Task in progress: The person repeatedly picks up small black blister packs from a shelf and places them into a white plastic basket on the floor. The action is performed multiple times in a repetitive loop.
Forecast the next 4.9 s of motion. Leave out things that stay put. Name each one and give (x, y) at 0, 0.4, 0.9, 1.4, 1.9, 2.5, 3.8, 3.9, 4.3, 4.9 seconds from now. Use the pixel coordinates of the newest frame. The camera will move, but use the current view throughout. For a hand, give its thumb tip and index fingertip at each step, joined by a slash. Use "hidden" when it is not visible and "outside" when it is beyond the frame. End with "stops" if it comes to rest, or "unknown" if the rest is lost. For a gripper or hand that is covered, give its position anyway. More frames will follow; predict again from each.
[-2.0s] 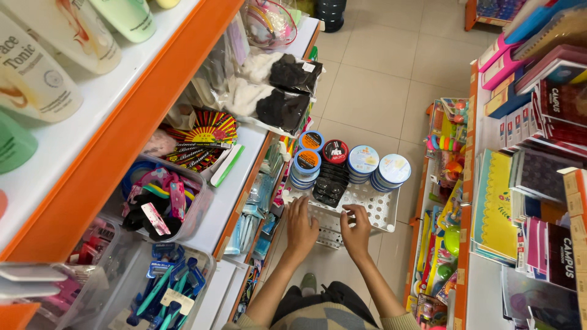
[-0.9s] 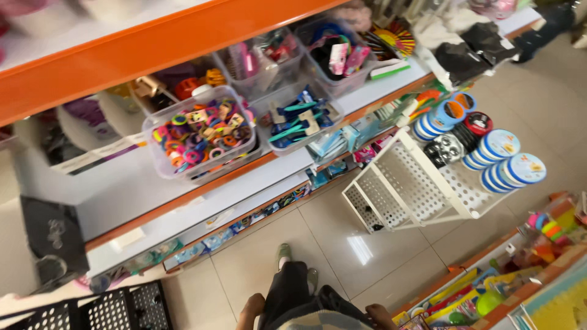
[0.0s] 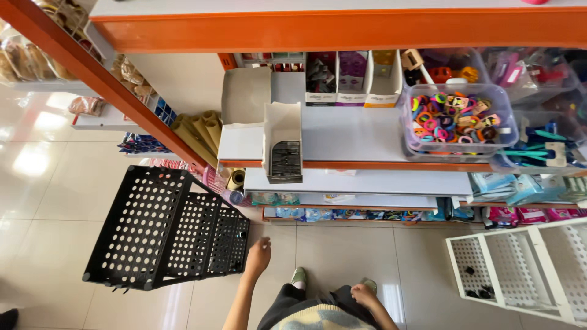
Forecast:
black blister pack: (285, 159) (285, 159) (285, 159) (285, 159) (279, 159) (273, 168) (280, 156) (277, 153) (278, 130) (301, 152)
black cardboard display box with white interior: (283, 142) (283, 142) (283, 142) (283, 143) (285, 149) (292, 154) (288, 142) (286, 141) (284, 125) (286, 133)
left hand: (270, 244)/(271, 240) (262, 198)/(268, 186) (260, 159)/(264, 147) (261, 177)/(255, 152) (260, 186)/(255, 161) (255, 183)/(249, 155) (269, 179)/(267, 149) (270, 177)/(265, 144) (269, 160)/(268, 135) (279, 162)/(287, 163)
right hand: (352, 290)/(349, 291) (313, 232)/(311, 227) (293, 166)/(283, 160) (291, 176)/(283, 170) (288, 177)/(282, 171) (282, 156)/(279, 147) (289, 147)/(287, 146) (289, 140)/(285, 139) (291, 140)/(284, 143) (317, 184)/(310, 172)

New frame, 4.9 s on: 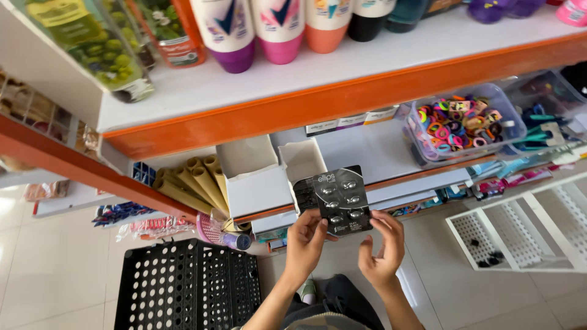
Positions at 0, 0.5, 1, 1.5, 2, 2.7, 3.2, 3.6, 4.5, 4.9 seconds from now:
black blister pack: (341, 201) (445, 236) (552, 272) outside outside outside outside outside outside outside
left hand: (324, 220)/(330, 217) (421, 237)/(430, 232) (526, 262)/(538, 252) outside outside outside outside outside outside outside
right hand: (371, 233)/(365, 225) (461, 255)/(466, 247) (563, 295)/(571, 290) outside outside outside outside outside outside outside

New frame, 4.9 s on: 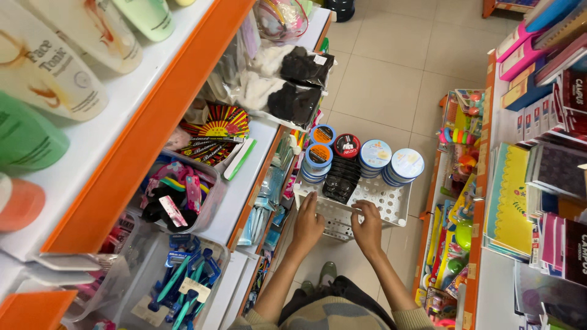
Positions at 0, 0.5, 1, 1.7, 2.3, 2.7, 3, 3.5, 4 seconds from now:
left hand: (318, 218)/(316, 195) (275, 294)/(278, 288) outside outside outside outside outside outside outside
right hand: (355, 213)/(353, 207) (345, 318)/(349, 317) outside outside outside outside outside outside outside

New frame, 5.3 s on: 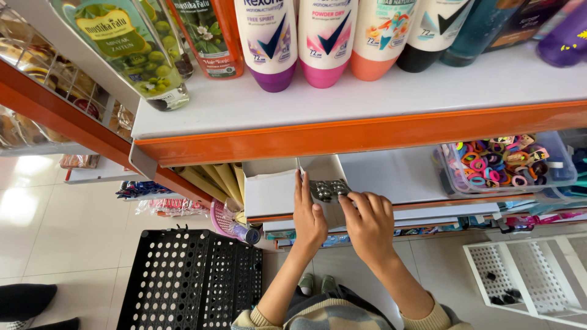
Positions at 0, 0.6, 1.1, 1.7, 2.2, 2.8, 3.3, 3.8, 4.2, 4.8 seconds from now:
black blister pack: (329, 190) (329, 205) (404, 234) outside outside outside outside outside outside outside
left hand: (317, 201)/(306, 171) (315, 211)/(309, 189) (389, 237)/(389, 226) (533, 299)/(535, 296) outside outside outside outside outside outside
right hand: (349, 198)/(341, 199) (342, 230)/(341, 233) (408, 267)/(407, 257) outside outside outside outside outside outside outside

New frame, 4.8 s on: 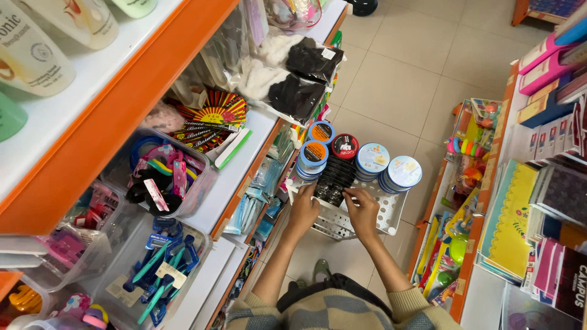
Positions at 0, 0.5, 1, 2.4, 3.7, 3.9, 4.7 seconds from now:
left hand: (314, 201)/(317, 181) (313, 204)/(314, 185) (289, 222)/(288, 204) outside outside outside outside
right hand: (343, 193)/(344, 189) (341, 195)/(343, 191) (321, 210)/(318, 204) outside outside outside outside

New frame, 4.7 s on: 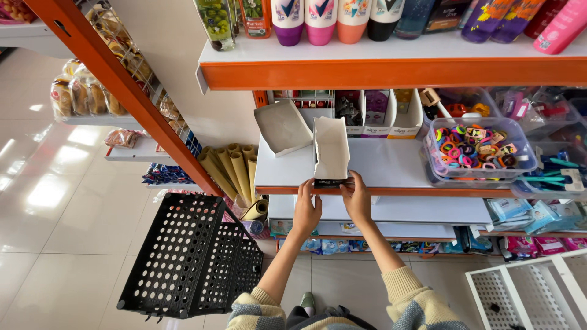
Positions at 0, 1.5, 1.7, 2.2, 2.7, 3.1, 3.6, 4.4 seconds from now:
black cardboard display box with white interior: (331, 152) (333, 150) (327, 143) (322, 127) (328, 115) stops
white display box of dark packets: (349, 112) (349, 112) (349, 112) (349, 112) (349, 112) (354, 120) (355, 119) (357, 145)
left hand: (315, 196)/(313, 178) (278, 167)/(273, 155) (279, 166)/(274, 152) (319, 174)/(321, 155) (330, 161)/(326, 145) (337, 151)/(347, 129) (341, 156)/(345, 134) (339, 176)/(345, 171)
right hand: (341, 183)/(350, 173) (345, 185)/(347, 180) (337, 178)/(338, 172) (332, 158)/(338, 149) (353, 150)/(350, 132) (373, 148)/(364, 125) (372, 152)/(363, 133) (370, 177)/(366, 173)

